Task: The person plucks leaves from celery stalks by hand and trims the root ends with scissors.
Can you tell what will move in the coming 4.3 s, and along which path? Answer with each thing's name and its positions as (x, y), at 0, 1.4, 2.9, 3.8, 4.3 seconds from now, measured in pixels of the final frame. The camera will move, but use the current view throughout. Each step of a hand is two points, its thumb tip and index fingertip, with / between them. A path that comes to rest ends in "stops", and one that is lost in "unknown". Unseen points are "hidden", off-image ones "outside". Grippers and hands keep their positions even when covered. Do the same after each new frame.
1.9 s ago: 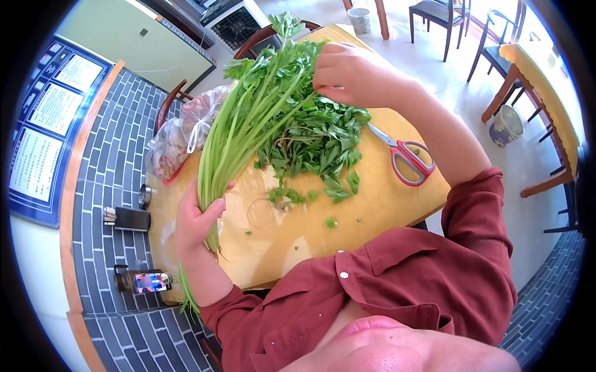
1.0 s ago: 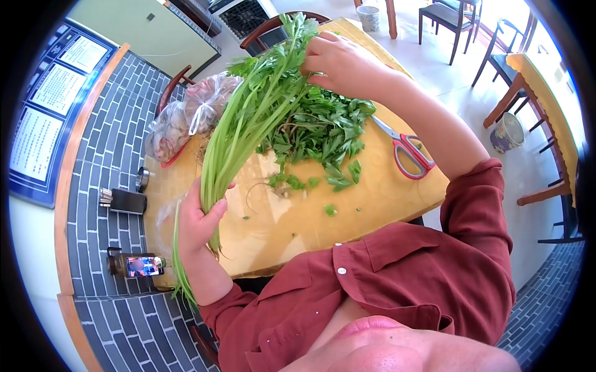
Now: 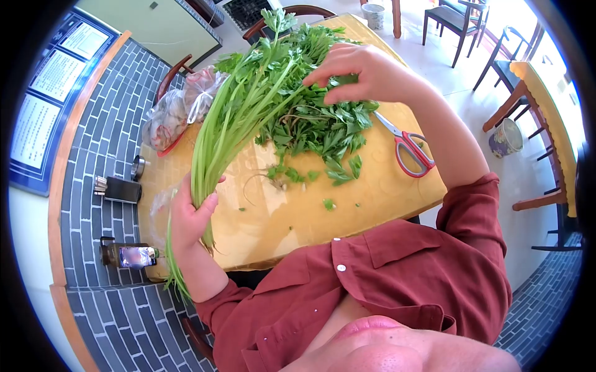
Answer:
leafy celery bunch: (233, 117) (233, 117) (207, 125) (192, 130) (191, 133)
left hand: (212, 197)/(208, 171) (210, 202)/(205, 177) (196, 208)/(191, 188) (193, 221)/(187, 195) (190, 223)/(182, 196)
right hand: (326, 93)/(314, 76) (319, 61)/(317, 64) (330, 83)/(327, 82) (267, 78)/(253, 63) (284, 58)/(275, 53)

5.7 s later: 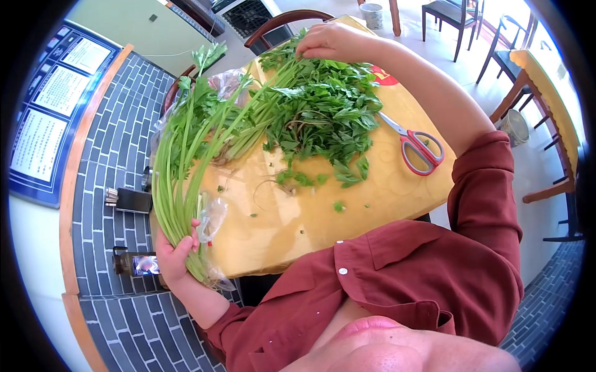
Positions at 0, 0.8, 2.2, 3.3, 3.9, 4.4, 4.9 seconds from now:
leafy celery bunch: (184, 149) (183, 148) (155, 123) (132, 115) (143, 118) (145, 133) (150, 138)
left hand: (189, 238)/(180, 214) (187, 241)/(179, 216) (107, 222)/(111, 181) (98, 221)/(97, 182) (106, 219)/(105, 179) (112, 226)/(111, 185) (114, 226)/(116, 185)
right hand: (305, 57)/(298, 55) (336, 92)/(323, 104) (359, 77)/(361, 78) (333, 94)/(329, 95) (264, 96)/(262, 69) (271, 105)/(258, 96) (290, 92)/(291, 88)

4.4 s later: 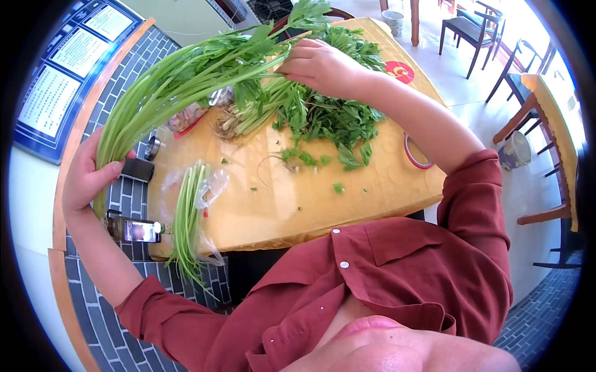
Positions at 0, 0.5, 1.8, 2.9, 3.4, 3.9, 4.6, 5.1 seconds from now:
leafy celery bunch: (170, 84) (174, 88) (162, 87) (182, 97) (162, 118) (176, 110) (200, 105) (204, 101)
left hand: (117, 166)/(125, 129) (120, 165)/(130, 127) (110, 167)/(117, 131) (131, 171)/(134, 135) (139, 170)/(140, 132) (137, 171)/(140, 131) (153, 161)/(160, 121) (157, 160)/(163, 121)
right hand: (290, 78)/(280, 69) (309, 69)/(310, 66) (318, 74)/(313, 74) (304, 34)/(295, 19) (307, 39)/(299, 34) (312, 31)/(300, 23) (279, 98)/(281, 100) (308, 99)/(306, 101)

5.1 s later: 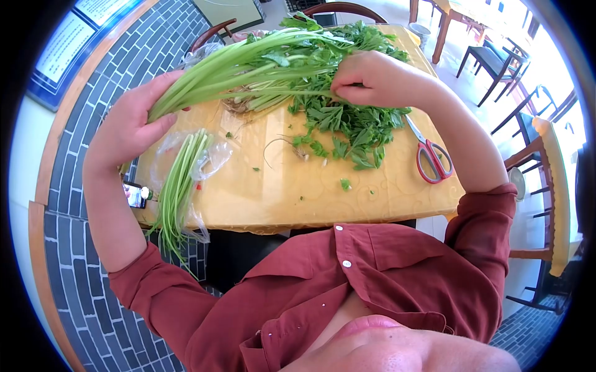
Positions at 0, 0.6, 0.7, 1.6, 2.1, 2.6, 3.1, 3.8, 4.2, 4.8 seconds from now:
leafy celery bunch: (237, 63) (238, 58) (241, 59) (245, 64) (247, 56) (266, 57) (281, 77) (308, 76) (311, 78) (309, 85)
left hand: (170, 116)/(186, 74) (167, 115)/(187, 72) (171, 115)/(191, 72) (182, 116)/(202, 74) (187, 108)/(205, 66) (211, 124)/(218, 78) (228, 144)/(234, 112) (251, 130)/(261, 107) (254, 131)/(262, 108) (258, 133)/(265, 112)
right hand: (345, 89)/(341, 91) (362, 54)/(363, 38) (374, 32)/(367, 16) (314, 58)/(319, 41) (339, 56)/(340, 50) (376, 21)/(381, 26) (383, 69)/(384, 60) (358, 64)/(362, 49) (360, 73)/(356, 61) (364, 73)/(363, 69)

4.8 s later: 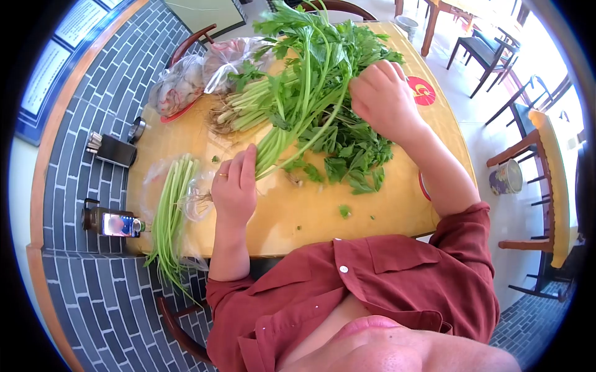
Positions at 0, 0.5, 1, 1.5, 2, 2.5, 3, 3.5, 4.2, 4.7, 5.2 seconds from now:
leafy celery bunch: (298, 107) (303, 112) (284, 107) (294, 111) (290, 107) (289, 105) (299, 113) (297, 111) (288, 127) (279, 139) (284, 138)
left hand: (246, 166)/(250, 145) (247, 168)/(253, 147) (234, 167)/(237, 145) (241, 167)/(246, 145) (242, 174)/(244, 147) (239, 173)/(241, 146) (243, 171)/(251, 148) (243, 170)/(248, 146) (242, 176)/(244, 149) (246, 176)/(247, 149) (250, 177)/(252, 150)
right hand: (362, 92)/(361, 87) (370, 76)/(365, 62) (376, 83)/(376, 76) (392, 56)/(388, 51) (357, 96)/(348, 80) (384, 64)/(378, 58) (367, 87)/(356, 73) (371, 83)/(374, 77) (389, 100)/(388, 96) (371, 100)/(366, 98) (381, 73)/(378, 73)

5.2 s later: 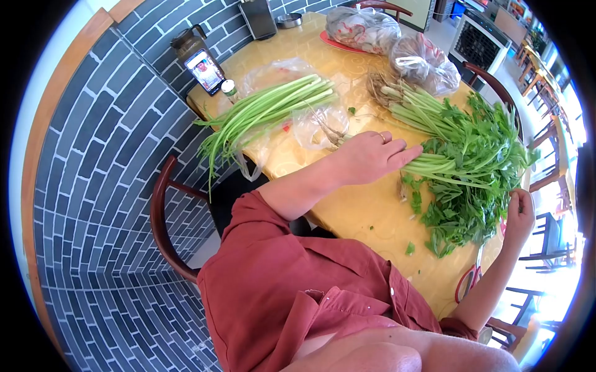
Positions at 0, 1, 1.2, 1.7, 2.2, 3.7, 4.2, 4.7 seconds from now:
leafy celery bunch: (445, 167) (457, 151) (455, 144) (454, 140) (451, 136) (445, 166) (448, 157) (449, 156)
left hand: (391, 161)/(417, 148) (385, 144)/(416, 138) (382, 138)/(414, 132) (381, 136)/(413, 128) (379, 136)/(409, 125) (387, 153)/(417, 145) (389, 150)/(418, 137) (388, 149)/(417, 135)
right hand: (515, 195)/(514, 192) (521, 204)/(524, 197) (525, 205)/(526, 198) (509, 211)/(512, 201) (521, 207)/(521, 203) (456, 176)/(462, 171) (459, 188)/(465, 177) (445, 197)/(449, 183)

